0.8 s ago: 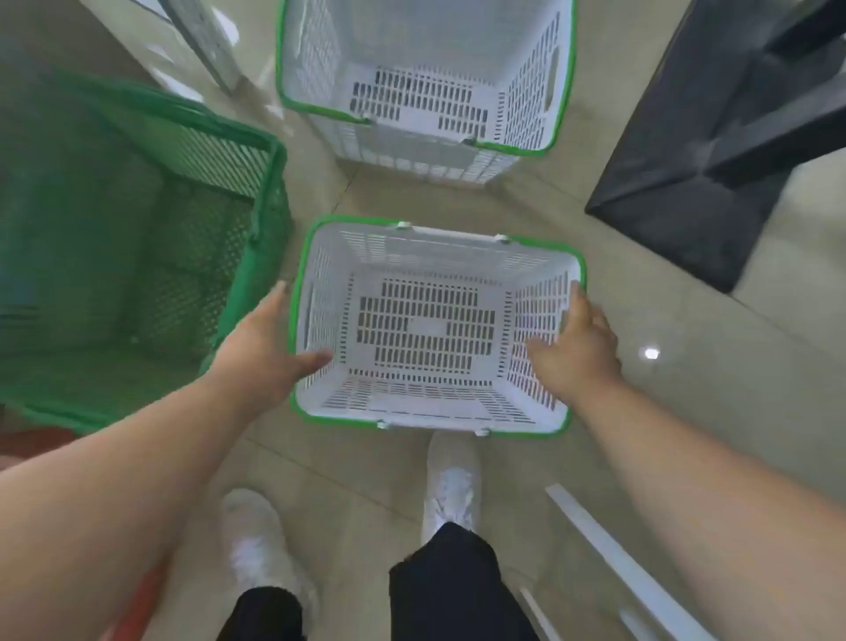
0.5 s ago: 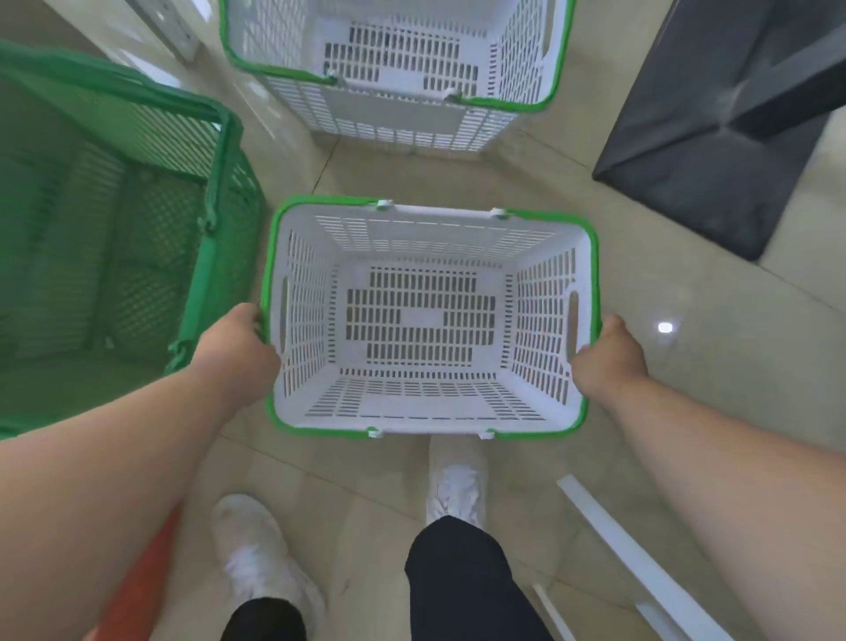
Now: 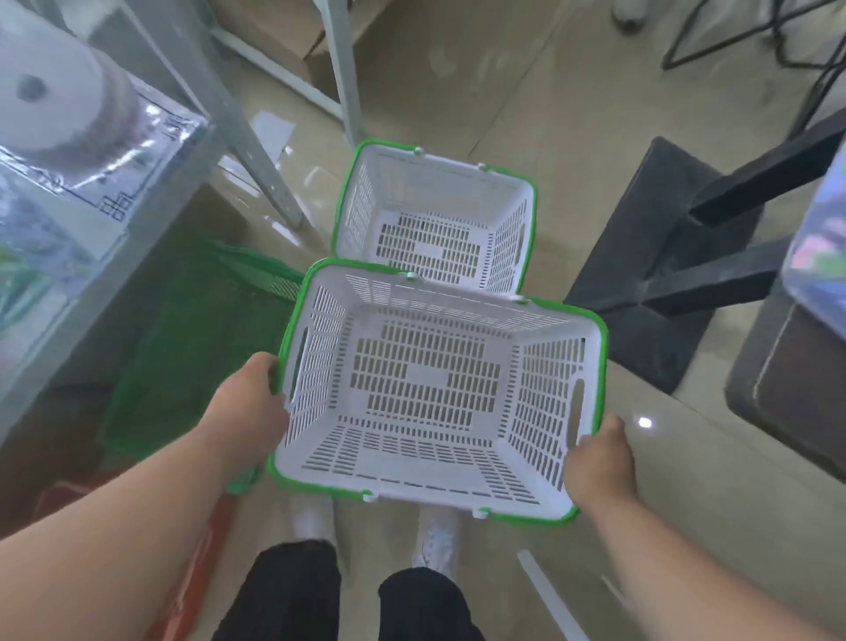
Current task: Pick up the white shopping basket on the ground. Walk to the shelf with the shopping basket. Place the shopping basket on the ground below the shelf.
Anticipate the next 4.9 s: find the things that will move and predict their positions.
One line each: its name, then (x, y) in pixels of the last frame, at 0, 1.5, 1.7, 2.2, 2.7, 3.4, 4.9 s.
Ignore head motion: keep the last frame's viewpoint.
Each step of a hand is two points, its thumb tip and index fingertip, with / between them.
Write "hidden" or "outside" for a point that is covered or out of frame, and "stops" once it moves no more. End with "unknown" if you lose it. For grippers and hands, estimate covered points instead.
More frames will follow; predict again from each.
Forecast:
white shopping basket with green handles: (436, 387) (429, 229) (428, 232) (332, 230) (152, 349) (189, 383) (247, 383)
left hand: (280, 394)/(281, 374) (335, 223)/(335, 217) (326, 226)/(327, 218) (166, 293)/(149, 264) (66, 520)/(37, 500) (121, 517)/(109, 510) (209, 487)/(179, 493)
right hand: (591, 451)/(589, 437) (515, 263)/(519, 256) (527, 262)/(527, 253) (512, 219)/(506, 204) (286, 233)/(273, 222) (276, 263)/(269, 263) (314, 301)/(314, 282)

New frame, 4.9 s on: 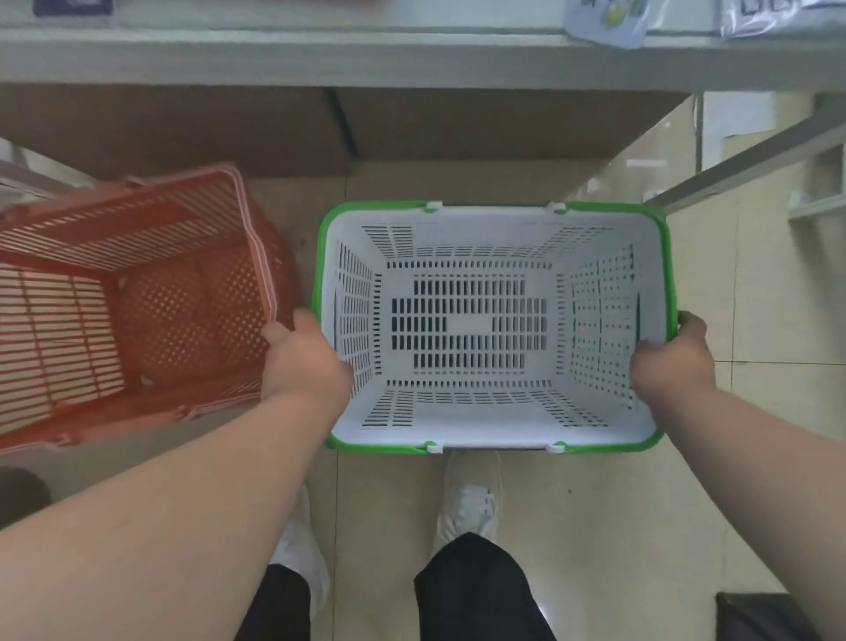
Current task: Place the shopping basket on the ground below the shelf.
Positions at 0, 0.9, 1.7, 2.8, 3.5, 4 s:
white shopping basket with green handles: (489, 326) (37, 391) outside outside outside outside
green shopping basket: hidden (46, 432) (6, 336) hidden hidden hidden
left hand: (338, 368)/(309, 334) outside outside outside outside outside
right hand: (653, 345)/(669, 324) (550, 394)/(547, 336) (207, 277)/(215, 264) outside outside outside

